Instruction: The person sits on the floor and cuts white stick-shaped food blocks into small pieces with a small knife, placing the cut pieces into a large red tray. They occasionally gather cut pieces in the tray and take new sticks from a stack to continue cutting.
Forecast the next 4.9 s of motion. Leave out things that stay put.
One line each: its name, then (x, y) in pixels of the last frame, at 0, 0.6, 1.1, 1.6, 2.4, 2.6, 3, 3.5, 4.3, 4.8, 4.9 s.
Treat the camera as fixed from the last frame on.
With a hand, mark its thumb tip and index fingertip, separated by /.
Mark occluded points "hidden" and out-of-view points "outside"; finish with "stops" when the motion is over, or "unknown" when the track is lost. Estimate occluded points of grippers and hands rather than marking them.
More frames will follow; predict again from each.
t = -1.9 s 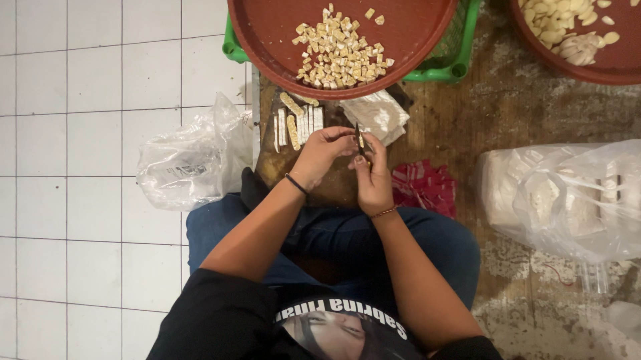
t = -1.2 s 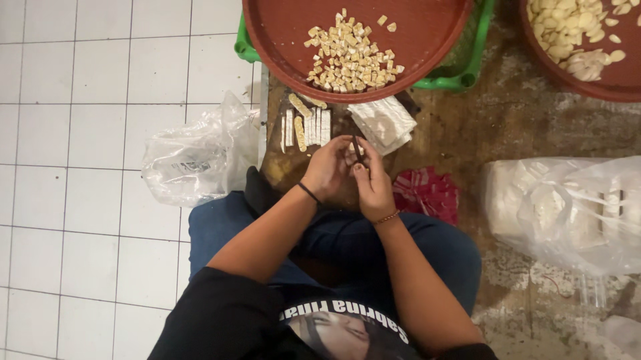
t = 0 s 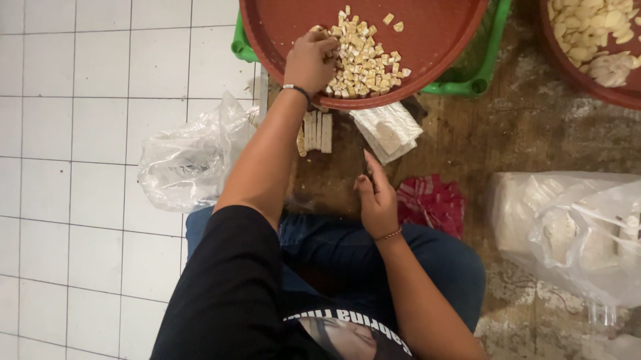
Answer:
left hand: (332, 54)/(339, 46) (329, 43)/(338, 28) (330, 44)/(327, 38) (323, 56)/(330, 44) (336, 81)/(321, 52) (342, 78)/(340, 65) (344, 69)/(345, 64) (355, 139)/(359, 129) (356, 140)/(362, 131) (354, 148)/(362, 139) (353, 148)/(361, 140)
right hand: (362, 177)/(366, 153) (361, 177)/(361, 157) (358, 178)/(359, 158) (359, 177)/(359, 157) (360, 177)/(361, 158) (362, 177)/(362, 158) (365, 175)/(371, 151) (369, 175)/(383, 143) (363, 175)/(377, 142) stops

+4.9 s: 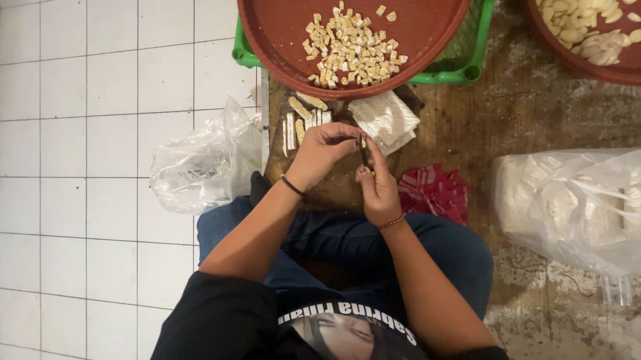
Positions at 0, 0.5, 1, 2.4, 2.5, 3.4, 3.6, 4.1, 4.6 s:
small knife with black and yellow handle: (364, 156) (364, 154) (350, 160) (368, 160) (370, 158) (370, 153) (369, 153) (366, 154) (363, 155)
small tempeh piece: (364, 143) (363, 145) (343, 159) hidden hidden hidden hidden hidden hidden
small tempeh piece: hidden hidden hidden (351, 77) (357, 93) (367, 133) (368, 134) (368, 141) (366, 145)
left hand: (354, 144)/(361, 135) (357, 146)/(361, 136) (338, 138)/(354, 139) (352, 83)/(348, 73) (354, 104)/(353, 93) (360, 137)/(363, 126) (360, 139)/(363, 130) (359, 142)/(362, 136) (356, 146)/(359, 141)
right hand: (364, 170)/(372, 138) (366, 168)/(371, 141) (352, 176)/(355, 143) (362, 170)/(369, 140) (365, 168)/(375, 138) (367, 168)/(378, 134) (367, 167)/(378, 134) (366, 167)/(378, 136) (363, 168)/(372, 140)

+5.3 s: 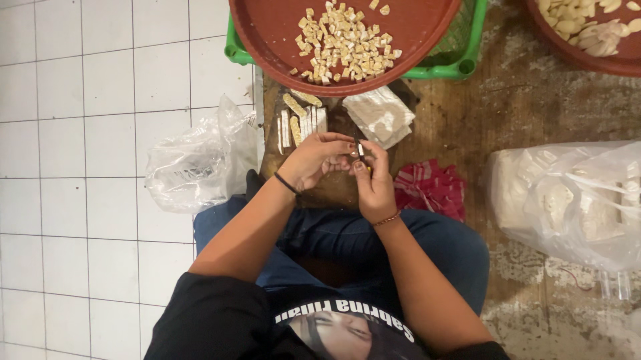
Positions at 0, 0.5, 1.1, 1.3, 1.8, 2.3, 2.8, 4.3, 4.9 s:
small knife with black and yellow handle: (360, 154) (350, 156) (359, 155) (362, 155) (382, 154) (386, 152) (390, 160) (345, 167) (342, 167)
thin white tempeh stick: (279, 136) (279, 136) (279, 136) (279, 136) (279, 136) (279, 136) (279, 136) (294, 159) (297, 158)
small tempeh piece: (361, 150) (352, 154) (335, 64) hidden hidden hidden hidden hidden hidden
left hand: (348, 145)/(353, 141) (339, 138)/(358, 139) (295, 42)/(313, 44) (282, 44)/(300, 43) (294, 174)/(295, 166) (309, 158)/(301, 145) (308, 127)/(304, 121) (327, 153)/(323, 149) (328, 153)/(326, 149)
right hand: (359, 164)/(364, 142) (353, 169)/(355, 142) (357, 167)/(368, 133) (360, 163)/(370, 131) (375, 149)/(369, 132) (370, 155)/(371, 153) (372, 162)/(373, 159) (347, 180)/(340, 153) (349, 181)/(338, 156)

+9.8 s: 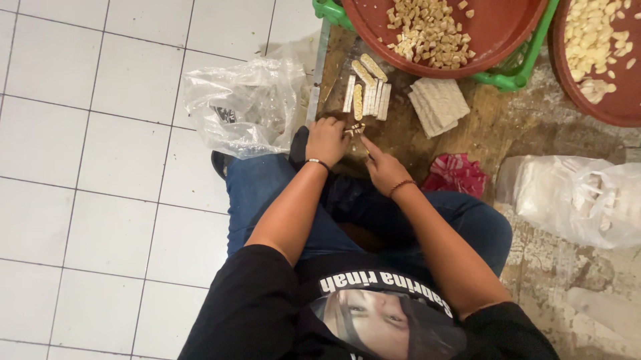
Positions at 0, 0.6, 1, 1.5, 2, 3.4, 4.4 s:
small knife with black and yellow handle: (366, 146) (358, 149) (356, 148) (365, 151) (356, 145) (363, 146) (350, 145)
right hand: (368, 161)/(363, 137) (362, 164)/(357, 140) (362, 164)/(356, 140) (369, 166)/(365, 144) (361, 163)/(356, 138) (369, 164)/(361, 138) (356, 159)/(350, 134)

